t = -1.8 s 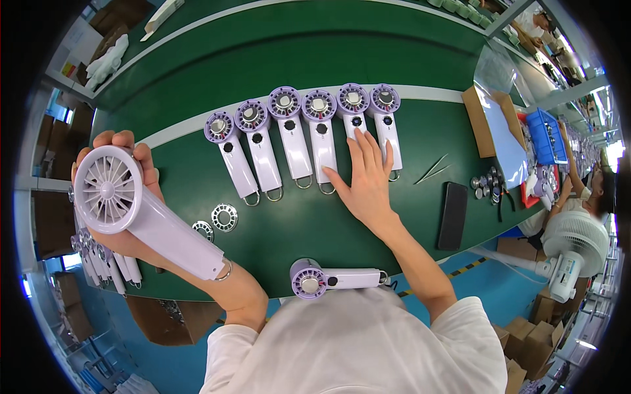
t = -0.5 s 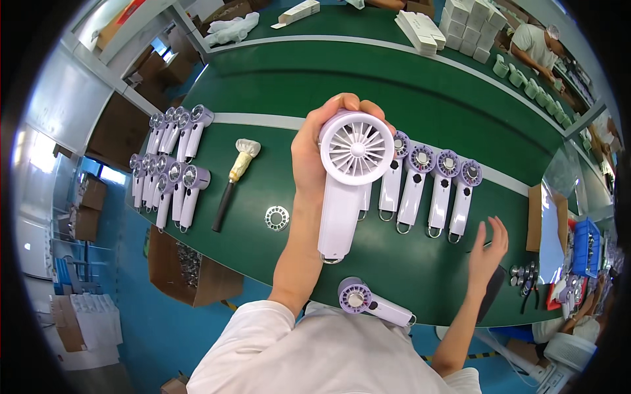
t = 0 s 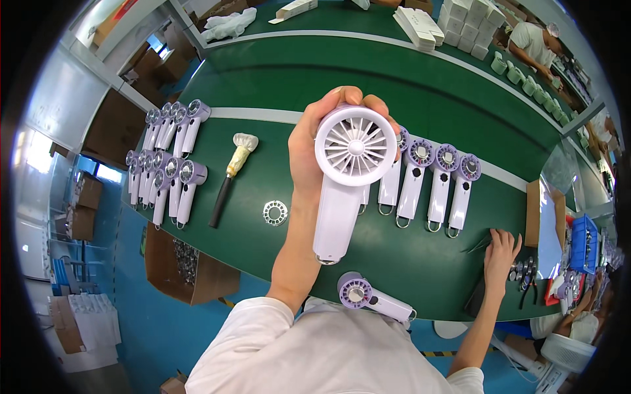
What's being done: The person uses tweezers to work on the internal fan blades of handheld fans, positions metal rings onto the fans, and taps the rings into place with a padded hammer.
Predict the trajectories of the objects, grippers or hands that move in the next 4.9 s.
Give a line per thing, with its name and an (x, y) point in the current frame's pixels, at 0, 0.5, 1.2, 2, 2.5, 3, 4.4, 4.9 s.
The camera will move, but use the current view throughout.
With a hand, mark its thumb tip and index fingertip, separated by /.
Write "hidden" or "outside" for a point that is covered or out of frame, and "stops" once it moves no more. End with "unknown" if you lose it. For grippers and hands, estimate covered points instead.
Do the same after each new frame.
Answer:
lilac handheld fan: (346, 184) (345, 179) (358, 178) (372, 187) (370, 184) (366, 183) (357, 183) (357, 183)
metal tweezers: (478, 244) (470, 254) (476, 232) (442, 202) (437, 194) (437, 196) (427, 206) (434, 206)
left hand: (326, 91)/(350, 103) (325, 88)/(350, 99) (339, 92)/(363, 103) (341, 104)/(371, 112) (338, 101)/(366, 108) (338, 101)/(367, 109) (332, 95)/(357, 104) (332, 94)/(358, 103)
right hand: (494, 247)/(496, 229) (480, 255)/(481, 247) (459, 231)/(462, 211) (420, 185)/(437, 164) (419, 178)/(422, 160) (416, 178)/(420, 163) (404, 192)/(415, 176) (409, 194)/(420, 177)

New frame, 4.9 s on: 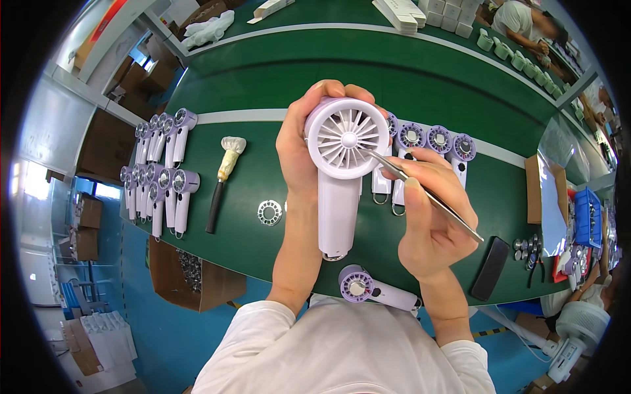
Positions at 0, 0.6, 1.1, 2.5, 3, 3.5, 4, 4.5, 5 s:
lilac handheld fan: (342, 177) (343, 176) (344, 172) (412, 211) (303, 249) (360, 237) (434, 222) (445, 224) (499, 188)
metal tweezers: (425, 194) (417, 197) (416, 193) (477, 231) (477, 231) (477, 231) (477, 231) (477, 231) (475, 241)
left hand: (306, 88)/(333, 94) (315, 89)/(342, 96) (320, 88)/(344, 97) (448, 215)/(458, 171) unknown
right hand: (396, 184)/(405, 165) (385, 182)/(394, 165) (389, 182)/(396, 164) (371, 265)/(387, 224) (330, 307)/(344, 266) (346, 290)/(352, 236) (419, 232)/(399, 214) (435, 232)/(415, 217) (501, 183)/(486, 180)

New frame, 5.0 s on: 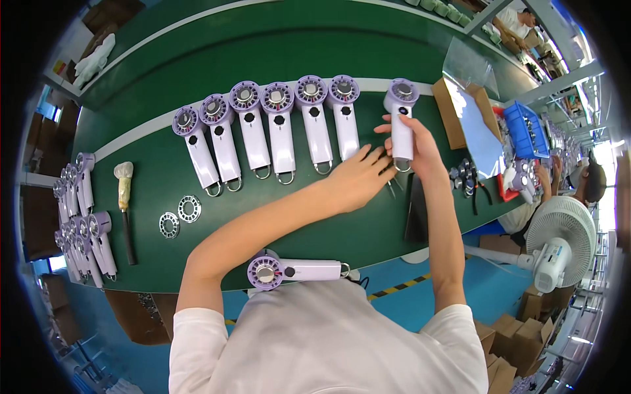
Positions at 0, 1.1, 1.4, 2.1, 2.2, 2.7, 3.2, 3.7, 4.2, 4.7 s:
lilac handheld fan: (402, 120) (378, 115) stops
lilac handheld fan: (294, 270) (294, 270) (294, 270) (296, 270) (292, 262) (236, 240) (221, 209) (225, 158) (215, 161) (218, 165)
metal tweezers: (391, 183) (292, 212) (292, 212) (292, 212) (292, 212) (292, 212) (309, 202) (326, 205) (307, 188) (242, 170)
left hand: (374, 185)/(392, 166) (253, 232)/(254, 217) (251, 253)/(245, 234) (279, 281)/(276, 236) (281, 273)/(265, 220) (213, 204)/(218, 200) (180, 151)/(200, 147) (189, 74)/(214, 74) (180, 75)/(208, 73) (187, 74)/(213, 73)
right hand: (403, 115)/(386, 116) (365, 116)/(381, 116) (377, 120)/(395, 113) (297, 277)/(289, 273) (294, 271)/(285, 263) (274, 254)/(269, 224) (309, 204)/(315, 191) (322, 207)/(321, 193) (278, 181)/(278, 138) (230, 156)/(195, 129)

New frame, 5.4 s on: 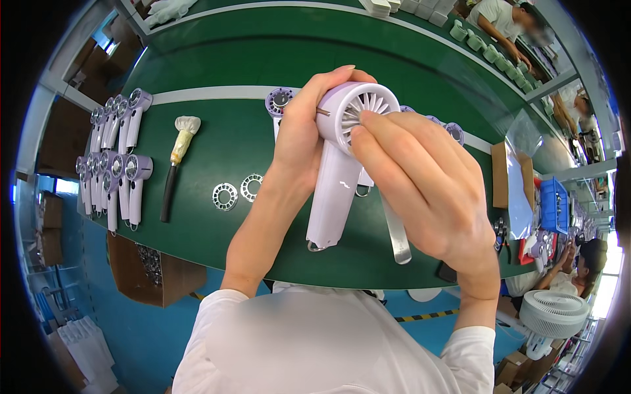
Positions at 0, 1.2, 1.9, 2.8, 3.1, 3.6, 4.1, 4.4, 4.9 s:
lilac handheld fan: (343, 160) (326, 159) (336, 159) (322, 146) (328, 152) (335, 152) (336, 149) (336, 148) (323, 146)
metal tweezers: (388, 209) (433, 176) (406, 174) (466, 176) (433, 178) (412, 172) (407, 159) (410, 151) (477, 227)
left hand: (340, 68)/(369, 83) (323, 62)/(357, 79) (342, 65)/(369, 82) (316, 59)/(341, 71) (319, 60)/(347, 77) (329, 65)/(362, 81) (332, 66)/(359, 79) (335, 64)/(359, 76) (316, 60)/(342, 71)
right hand: (379, 177)/(366, 138) (388, 154)/(392, 132) (368, 141)/(369, 123) (425, 152)/(440, 127) (384, 151)/(391, 124) (375, 139)/(376, 122) (375, 131)/(374, 124) (377, 127)/(377, 121) (445, 204)/(470, 173)

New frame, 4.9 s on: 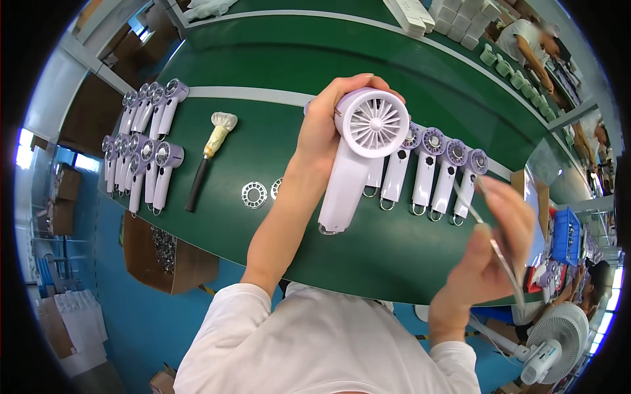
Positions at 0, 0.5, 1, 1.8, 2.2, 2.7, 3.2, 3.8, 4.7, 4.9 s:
lilac handheld fan: (358, 157) (350, 163) (359, 166) (364, 167) (356, 158) (360, 162) (364, 164) (366, 162) (360, 170) (363, 171)
metal tweezers: (490, 239) (462, 230) (440, 209) (415, 191) (441, 192) (453, 156) (472, 145) (450, 138) (438, 214) (438, 211)
left hand: (358, 76)/(381, 90) (344, 75)/(373, 91) (361, 78)/(391, 97) (364, 80)/(390, 97) (341, 74)/(374, 85) (329, 84)/(371, 91) (338, 87)/(375, 95) (340, 87)/(374, 95) (392, 97)/(408, 120) (398, 101)/(415, 125)
right hand: (464, 217)/(487, 190) (439, 218)/(460, 199) (417, 185)/(435, 162) (391, 153)/(399, 136) (413, 173)/(421, 152) (416, 147)/(413, 135) (434, 142)/(425, 137) (407, 139)/(401, 134) (409, 184)/(414, 170) (417, 192)/(416, 169)

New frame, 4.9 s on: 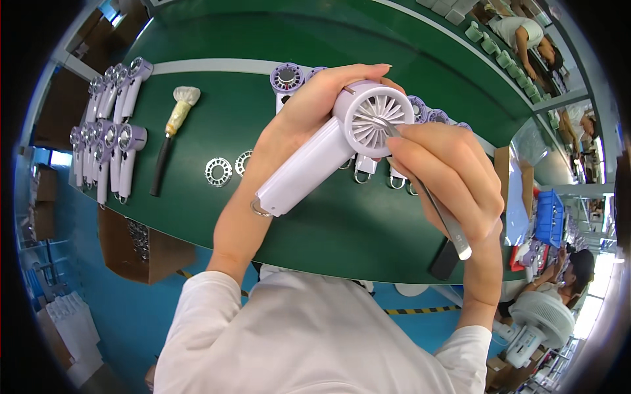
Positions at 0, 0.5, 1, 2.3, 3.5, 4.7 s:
lilac handheld fan: (337, 142) (340, 147) (339, 144) (322, 143) (339, 138) (344, 138)
metal tweezers: (426, 189) (422, 187) (410, 179) (441, 189) (432, 189) (441, 162)
left hand: (379, 63)/(399, 91) (385, 75)/(399, 102) (381, 74)/(394, 95) (365, 58)/(379, 92) (366, 57)/(386, 82) (370, 51)/(393, 81)
right hand: (401, 167)/(402, 139) (412, 170)/(396, 138) (407, 170)/(386, 136) (400, 163)/(415, 136) (415, 175)/(436, 141) (406, 131)/(405, 118)

